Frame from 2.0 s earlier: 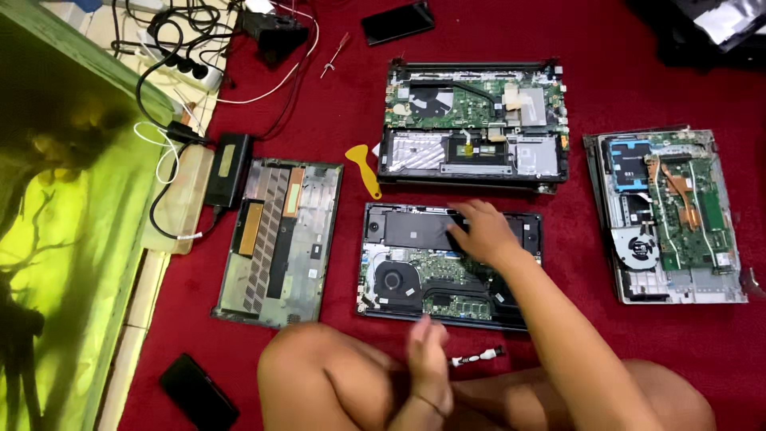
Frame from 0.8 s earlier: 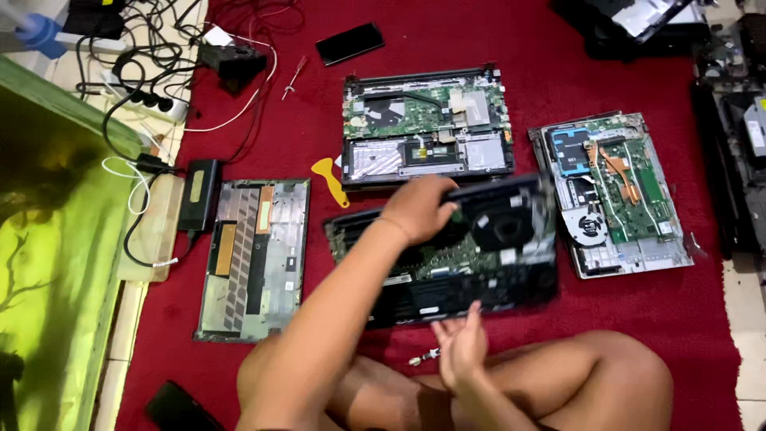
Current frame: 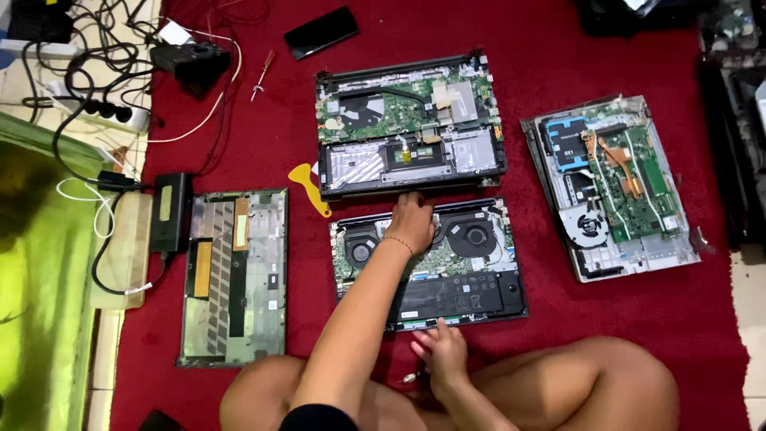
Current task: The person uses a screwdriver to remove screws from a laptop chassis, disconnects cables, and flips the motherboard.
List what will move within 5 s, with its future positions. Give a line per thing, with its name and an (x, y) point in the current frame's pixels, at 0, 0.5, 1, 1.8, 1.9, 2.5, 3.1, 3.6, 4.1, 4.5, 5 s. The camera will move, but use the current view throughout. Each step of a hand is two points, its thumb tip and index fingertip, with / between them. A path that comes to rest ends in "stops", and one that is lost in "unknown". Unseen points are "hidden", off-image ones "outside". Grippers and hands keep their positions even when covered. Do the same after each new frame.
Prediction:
black and white screwdriver: (413, 376) (413, 376) (413, 376) (413, 376) (436, 401) (517, 304) (524, 292) (513, 291) (496, 294) stops
left hand: (431, 220)/(429, 209) (332, 298)/(315, 278) (346, 278)/(340, 262) (400, 304)/(390, 274) (413, 316)/(409, 280) (413, 311)/(408, 276) (413, 311)/(405, 272) (413, 312)/(402, 273) (413, 311)/(402, 274) (408, 307)/(400, 272) (347, 281)/(342, 280)
right hand: (446, 320)/(437, 328) (520, 255)/(527, 238) (515, 260)/(516, 243) (467, 362)/(463, 349) (465, 362)/(461, 350) (559, 264)/(541, 251) (541, 275)/(557, 265) (534, 274)/(549, 264) (515, 267)/(536, 265) (530, 269)/(520, 259) (518, 268)/(513, 248)

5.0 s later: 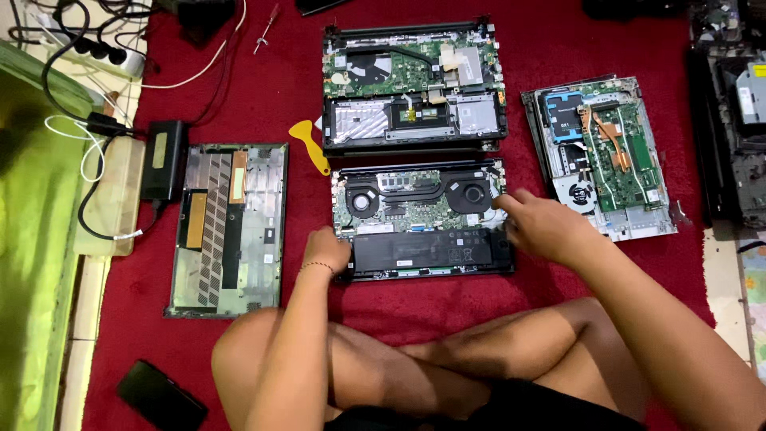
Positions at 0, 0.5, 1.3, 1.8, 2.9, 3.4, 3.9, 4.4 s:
black and white screwdriver: (505, 218) (505, 214) (512, 217) (495, 212) (491, 214) (464, 220) stops
left hand: (341, 241)/(335, 241) (339, 232)/(322, 221) (334, 202)/(348, 216) (405, 232)/(407, 211) (329, 231)/(328, 229) stops
right hand: (511, 225)/(507, 207) (510, 216)/(515, 204) (514, 218)/(515, 204) (498, 218)/(501, 208) (485, 222)/(493, 216) (465, 223)/(476, 214) (467, 224)/(457, 222) (476, 218)/(467, 200)

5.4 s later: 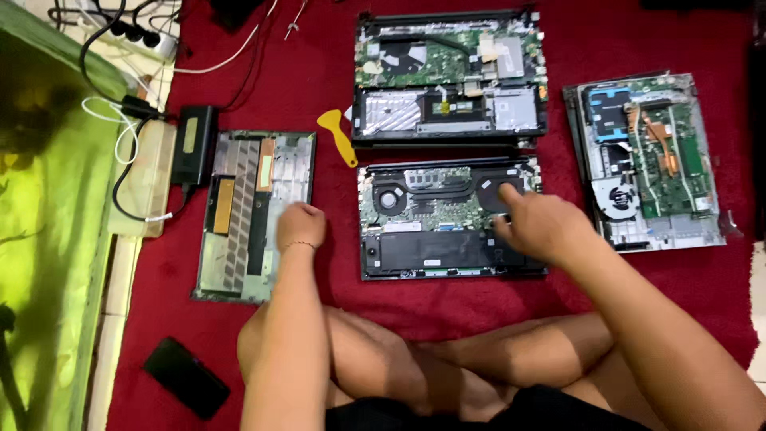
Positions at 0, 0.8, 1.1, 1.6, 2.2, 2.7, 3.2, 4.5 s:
black and white screwdriver: (504, 220) (508, 222) (506, 224) (489, 222) (415, 227) (391, 228) (386, 232) (359, 237)
left hand: (311, 215)/(315, 222) (294, 239)/(290, 240) (386, 242)/(376, 229) (427, 234)/(436, 225) (329, 220)/(331, 210) (295, 238)/(292, 242) (297, 238)/(293, 243) (356, 236)/(366, 234)
right hand: (505, 230)/(501, 201) (512, 238)/(505, 207) (507, 237)/(506, 209) (499, 225)/(508, 212) (417, 233)/(424, 223) (389, 232)/(399, 231) (385, 235)/(391, 232) (370, 240)/(351, 225)

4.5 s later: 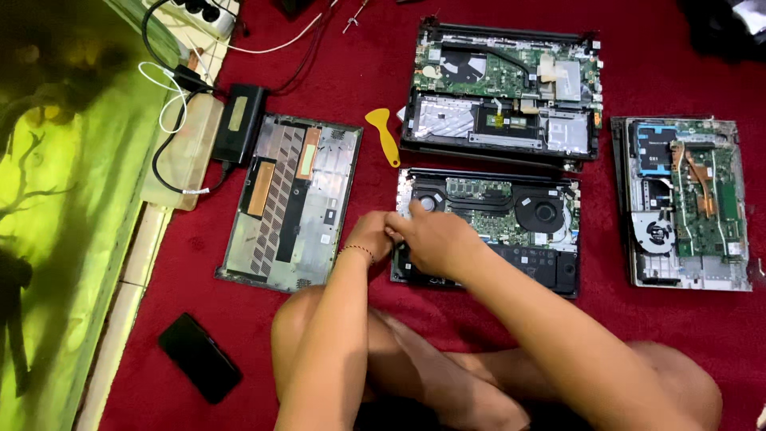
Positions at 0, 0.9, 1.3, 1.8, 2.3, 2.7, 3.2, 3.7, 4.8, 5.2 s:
black and white screwdriver: (403, 235) (407, 232) (409, 235) (429, 227) (472, 266) (471, 269) (464, 269) hidden hidden hidden
left hand: (391, 234)/(401, 234) (402, 243)/(405, 235) (409, 239)/(409, 236) (401, 237)/(406, 240) (325, 221)/(323, 223) (326, 226)/(316, 222) (331, 229)/(313, 224) (320, 222)/(316, 222) (425, 262)/(438, 226) (427, 275)/(437, 225)
right hand: (414, 239)/(396, 222) (417, 249)/(408, 223) (423, 239)/(417, 227) (440, 226)/(448, 223) (476, 270)/(483, 261) (474, 274)/(482, 265) (467, 273)/(469, 263) (458, 281)/(456, 282) (447, 282)/(427, 262) (448, 275)/(442, 260)

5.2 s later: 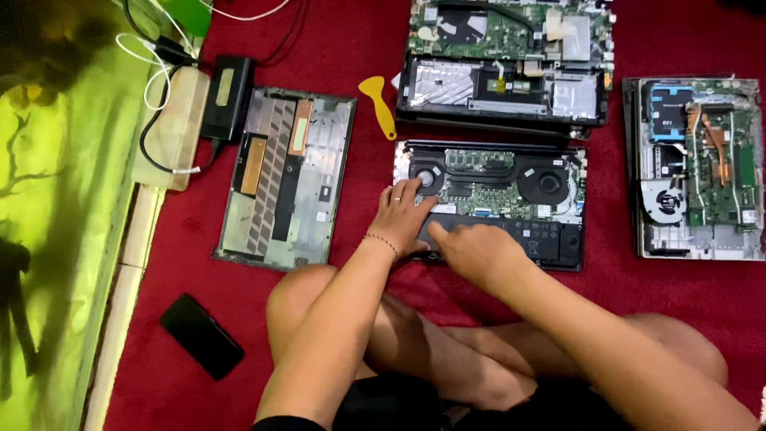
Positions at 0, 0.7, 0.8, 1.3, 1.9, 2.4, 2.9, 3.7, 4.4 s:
black and white screwdriver: hidden (443, 249) (443, 249) (468, 237) (566, 260) (553, 260) (541, 256) (532, 261) (535, 255)
left hand: (426, 249)/(436, 198) (436, 258)/(428, 244) (436, 259)/(432, 246) (443, 249)/(441, 248) (315, 210)/(315, 215) (309, 224)/(308, 232) (302, 221)/(302, 234) (318, 221)/(319, 228) (426, 218)/(419, 208)
right hand: (446, 249)/(441, 233) (463, 261)/(444, 228) (458, 249)/(454, 230) (474, 237)/(481, 229) (574, 265)/(590, 255) (562, 267)/(573, 257) (551, 266)/(542, 245) (534, 273)/(550, 264) (568, 265)/(543, 263)

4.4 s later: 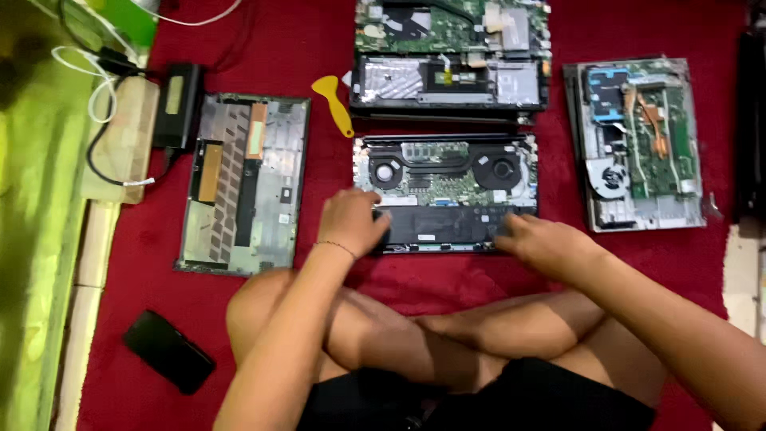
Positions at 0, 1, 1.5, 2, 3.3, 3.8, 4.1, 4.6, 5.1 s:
black and white screwdriver: (498, 243) (495, 236) (493, 231) (494, 233) (498, 236) (498, 226) (491, 220) (473, 262) (448, 288)
left hand: (389, 215)/(382, 206) (424, 234)/(432, 217) (444, 262)/(452, 249) (440, 260)/(449, 248) (442, 257)/(447, 245) (455, 236)/(458, 232) (443, 236)/(450, 223) (314, 187)/(309, 191) (282, 238)/(277, 237)
right hand: (529, 250)/(506, 251) (511, 242)/(501, 220) (497, 225)/(493, 205) (498, 235)/(493, 212) (503, 249)/(498, 218) (511, 227)/(519, 220) (507, 224)/(509, 212) (488, 275)/(478, 256) (463, 299)/(463, 285)

